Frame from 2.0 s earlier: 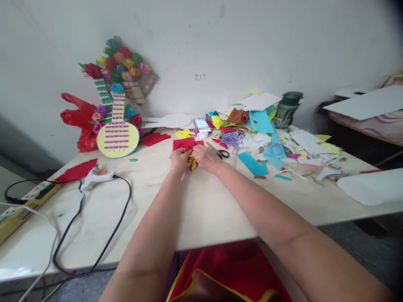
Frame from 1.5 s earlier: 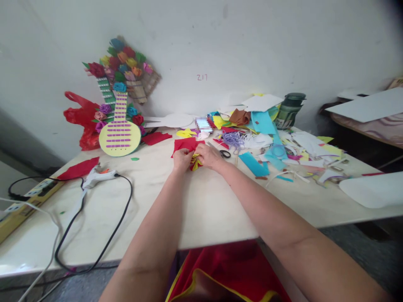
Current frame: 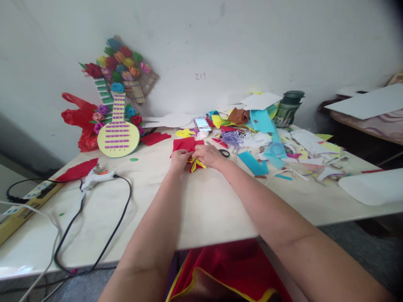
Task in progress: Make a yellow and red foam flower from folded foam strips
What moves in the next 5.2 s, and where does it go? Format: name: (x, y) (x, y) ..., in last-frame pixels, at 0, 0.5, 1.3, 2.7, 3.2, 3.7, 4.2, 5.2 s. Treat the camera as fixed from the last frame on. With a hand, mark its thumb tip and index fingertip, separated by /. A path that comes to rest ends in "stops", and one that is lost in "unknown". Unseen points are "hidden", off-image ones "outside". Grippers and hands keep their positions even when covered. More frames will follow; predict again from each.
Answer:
yellow and red foam flower: (195, 162) (192, 160) (193, 152) (195, 153) (197, 154) stops
left hand: (194, 154)/(189, 156) (190, 146)/(189, 151) (195, 154)/(193, 152) (195, 156)/(191, 152) (197, 157)/(193, 152) stops
right hand: (197, 156)/(192, 158) (197, 155)/(192, 157) (201, 141)/(198, 143) (198, 147)/(200, 149) (202, 142)/(201, 142) (201, 146)/(198, 144) (202, 149)/(198, 146) (202, 146)/(201, 148)

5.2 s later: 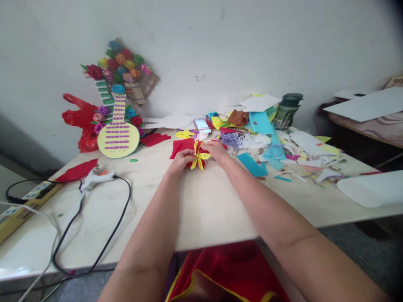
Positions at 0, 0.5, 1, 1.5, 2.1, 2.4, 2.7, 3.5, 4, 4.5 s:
left hand: (197, 159)/(195, 155) (199, 161)/(197, 156) (200, 156)/(198, 159) (196, 156)/(195, 160) (197, 156)/(191, 161) (197, 156)/(192, 162) stops
right hand: (201, 147)/(200, 149) (203, 151)/(204, 151) (201, 152)/(203, 153) (201, 152)/(202, 153) (200, 153)/(201, 153) (200, 155)/(202, 155) (199, 155)/(201, 156) (200, 156)/(197, 159) (200, 156)/(201, 157) (204, 157)/(195, 156)

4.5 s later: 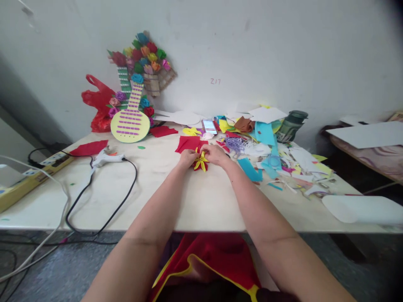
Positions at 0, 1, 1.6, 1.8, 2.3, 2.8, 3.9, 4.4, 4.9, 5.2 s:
left hand: (200, 156)/(197, 159) (199, 156)/(201, 151) (204, 160)/(202, 157) (203, 159)/(202, 159) (204, 159)/(203, 158) (202, 157)/(202, 158) (201, 155)/(197, 159) (202, 154)/(198, 158) (201, 155)/(199, 158) (202, 155)/(200, 156)

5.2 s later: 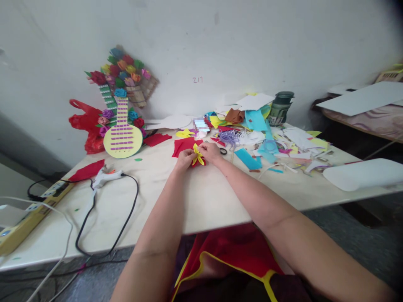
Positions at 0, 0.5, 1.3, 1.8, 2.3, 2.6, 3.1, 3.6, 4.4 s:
yellow and red foam flower: (198, 155) (199, 156) (201, 159) (202, 163) (202, 162) (201, 161) (199, 157) stops
left hand: (198, 155)/(197, 156) (200, 157)/(198, 156) (200, 160)/(199, 158) (201, 163)/(200, 161) (201, 163)/(201, 160) (200, 162)/(198, 158) (197, 157)/(194, 146) (194, 153)/(194, 149) (199, 157)/(196, 150)
right hand: (199, 147)/(198, 151) (201, 149)/(202, 145) (199, 153)/(204, 154) (199, 156)/(202, 157) (198, 154)/(205, 155) (199, 151)/(206, 154) (199, 151)/(199, 150) (200, 145)/(201, 145) (203, 148)/(205, 148)

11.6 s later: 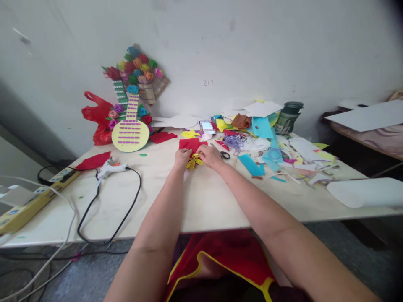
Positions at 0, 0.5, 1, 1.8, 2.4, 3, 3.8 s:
right hand: (200, 154)/(197, 154) (200, 153)/(198, 155) (200, 152)/(199, 153) (204, 151)/(201, 153) (206, 155)/(206, 156) (206, 156)/(210, 157) (206, 159)/(209, 157)

